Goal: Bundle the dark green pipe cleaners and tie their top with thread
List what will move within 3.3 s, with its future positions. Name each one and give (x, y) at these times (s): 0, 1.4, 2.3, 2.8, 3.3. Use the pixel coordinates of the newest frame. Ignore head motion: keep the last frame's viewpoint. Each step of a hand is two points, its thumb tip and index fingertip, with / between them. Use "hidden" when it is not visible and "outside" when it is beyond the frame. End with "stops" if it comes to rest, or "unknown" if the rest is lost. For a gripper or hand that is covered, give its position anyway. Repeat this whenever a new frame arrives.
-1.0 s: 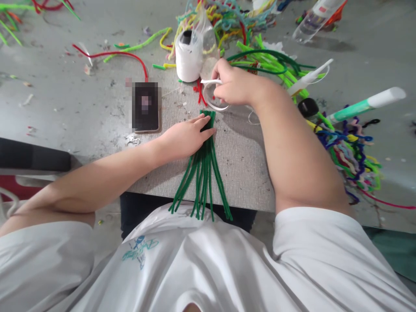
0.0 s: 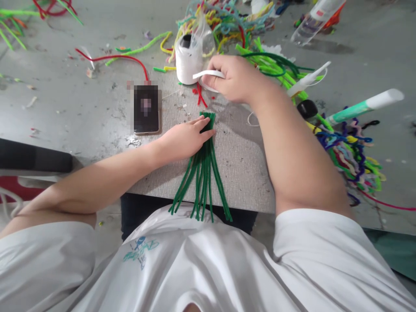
thin white tape roll: (211, 81) (197, 100) (197, 98) (197, 97) (205, 101)
right hand: (200, 82)/(213, 82) (194, 97)/(192, 92) unknown

